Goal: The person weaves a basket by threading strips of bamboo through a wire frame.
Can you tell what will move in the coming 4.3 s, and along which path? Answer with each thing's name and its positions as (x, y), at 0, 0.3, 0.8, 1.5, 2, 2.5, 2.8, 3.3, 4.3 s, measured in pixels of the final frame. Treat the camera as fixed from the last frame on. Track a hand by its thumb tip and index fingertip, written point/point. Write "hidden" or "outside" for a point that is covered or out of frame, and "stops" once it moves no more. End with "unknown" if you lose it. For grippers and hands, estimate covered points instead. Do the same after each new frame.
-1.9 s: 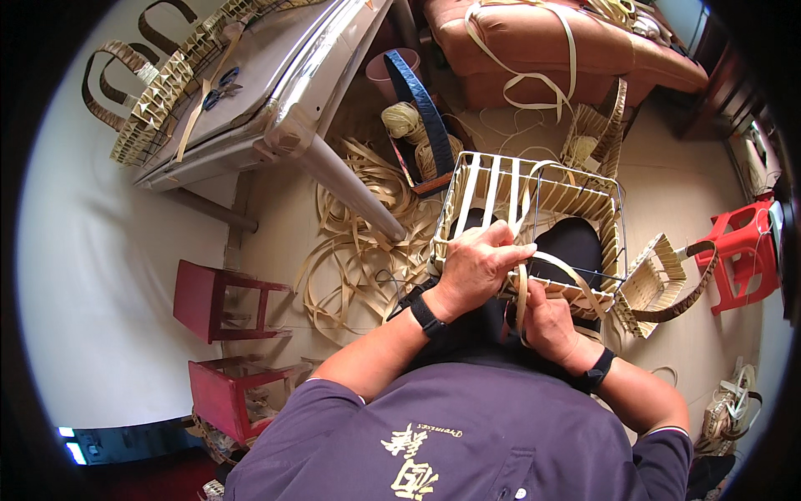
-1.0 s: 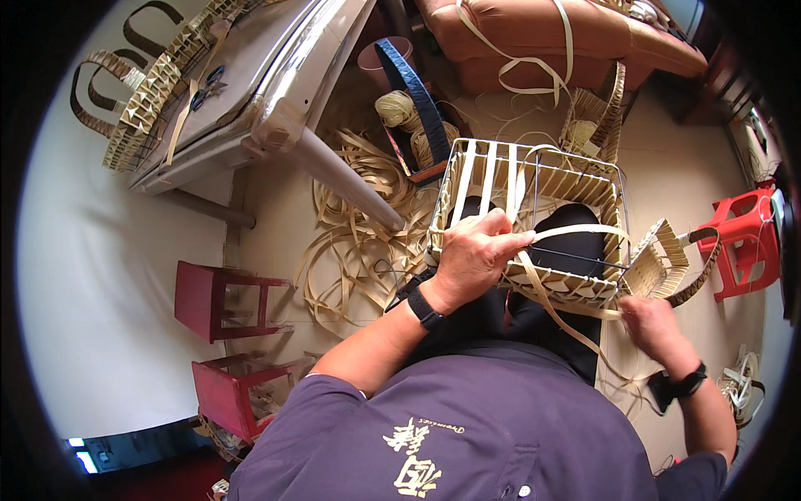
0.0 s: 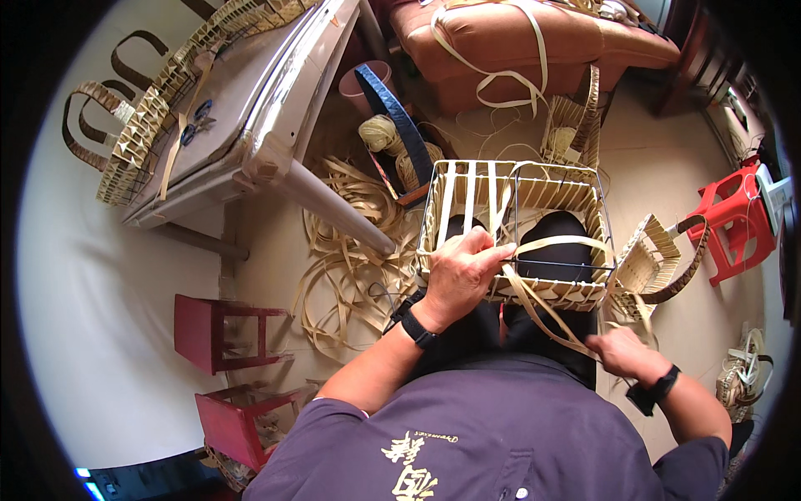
long bamboo strip: (548, 311) (587, 323) (526, 301) (571, 318) (528, 304) (531, 301) (587, 316) (531, 297) (568, 318)
right hand: (612, 358)/(604, 356) (687, 397)/(688, 396) (562, 330)/(572, 322) (648, 375)/(650, 377) (569, 334)/(559, 312) (572, 340)/(576, 342) (669, 385)/(669, 386) (564, 329)/(551, 318) (640, 355)/(634, 345)

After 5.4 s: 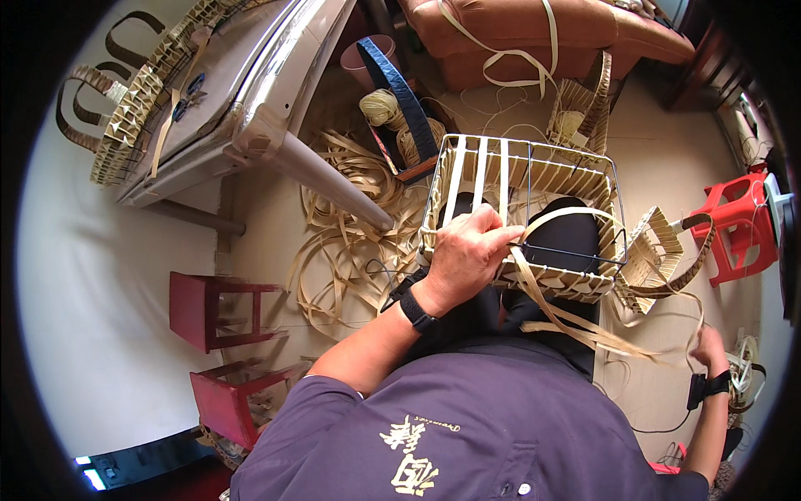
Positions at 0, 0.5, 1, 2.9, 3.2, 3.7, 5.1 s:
long bamboo strip: (569, 318) (515, 281) (597, 316) (538, 307) (532, 303) (561, 244) (512, 255)
left hand: (513, 257)/(531, 242) (507, 255)/(523, 242) (524, 259)/(536, 245) (513, 259)/(528, 243) (507, 257)/(523, 241) (511, 259)/(521, 237) (520, 255)/(516, 250)
right hand: (688, 346)/(691, 343) (541, 319)/(533, 302) (697, 388)/(698, 390) (671, 380)/(671, 379) (663, 365)/(662, 345) (618, 259)/(607, 288) (537, 307)/(523, 257)

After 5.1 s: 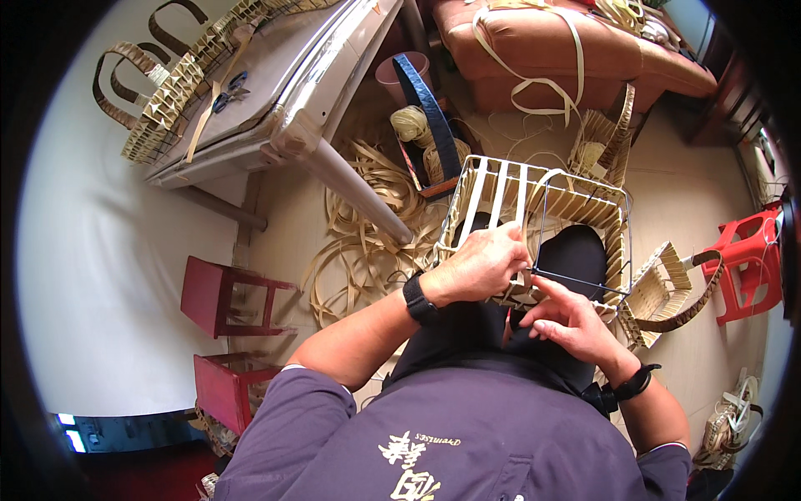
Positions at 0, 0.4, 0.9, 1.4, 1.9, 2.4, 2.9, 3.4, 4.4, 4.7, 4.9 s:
long bamboo strip: (527, 277) (542, 283) (554, 304) (601, 329) (593, 292) (543, 279) (573, 314) (540, 288) (578, 309) (564, 292) (557, 308)
left hand: (535, 278)/(531, 273) (532, 283)/(532, 278) (543, 290)/(544, 281) (545, 284)/(544, 283) (549, 280)/(546, 277) (530, 276)/(524, 275) (535, 278)/(527, 278) (532, 271)/(529, 269) (540, 276)/(533, 276) stops
right hand: (544, 328)/(537, 280) (557, 298)/(557, 318) (573, 352)/(578, 358) unknown

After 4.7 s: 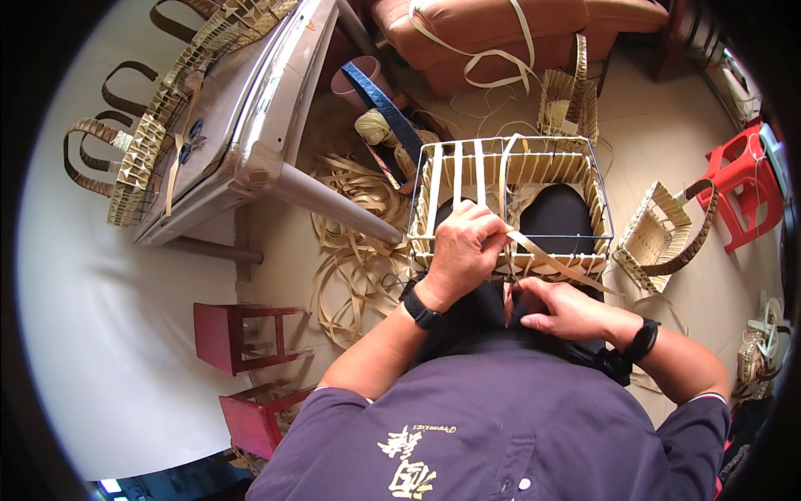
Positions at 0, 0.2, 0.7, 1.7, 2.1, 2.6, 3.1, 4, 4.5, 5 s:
long bamboo strip: (548, 261) (546, 278) (562, 262) (547, 254) (547, 249) (553, 262) (555, 274) (571, 295) (546, 262) (565, 312)
right hand: (537, 328)/(531, 303) (593, 322)/(596, 332) (673, 375)/(673, 364) (528, 310)/(515, 261) (526, 300)/(516, 258) (517, 311)/(502, 284) (699, 394)/(699, 394) (657, 361)/(661, 371) (581, 329)/(566, 304) (689, 398)/(691, 397)

